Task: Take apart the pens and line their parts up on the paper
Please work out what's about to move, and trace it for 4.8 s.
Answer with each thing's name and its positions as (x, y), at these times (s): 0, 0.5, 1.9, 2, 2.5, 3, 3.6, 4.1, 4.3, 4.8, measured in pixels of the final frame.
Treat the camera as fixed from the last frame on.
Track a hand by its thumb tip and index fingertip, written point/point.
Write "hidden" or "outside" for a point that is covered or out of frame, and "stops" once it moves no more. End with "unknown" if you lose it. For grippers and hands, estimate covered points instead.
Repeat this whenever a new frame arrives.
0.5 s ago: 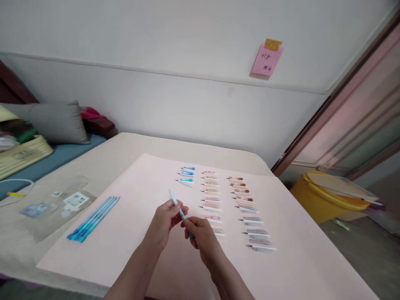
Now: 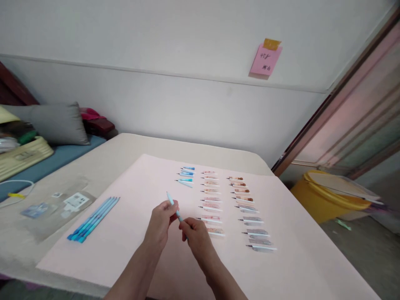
light blue pen with teal end: (178, 214) (177, 214) (177, 215) (178, 215) (176, 217) (169, 213) (170, 212) (155, 213) (126, 213) (106, 218)
left hand: (178, 203)/(179, 205) (176, 203)/(176, 204) (177, 204)/(175, 200) (177, 203)/(175, 199) (173, 202)/(173, 197) (168, 198)/(166, 193) (171, 201)/(172, 196) (161, 199)/(160, 194) (133, 202)/(137, 200) (117, 206)/(117, 206)
right hand: (183, 223)/(182, 233) (183, 224)/(181, 233) (182, 224)/(179, 232) (182, 225)/(179, 231) (184, 215)/(176, 229) (174, 239)/(174, 230) (171, 239)/(165, 225) (173, 238)/(169, 221) (175, 234)/(170, 223) (178, 232)/(173, 226)

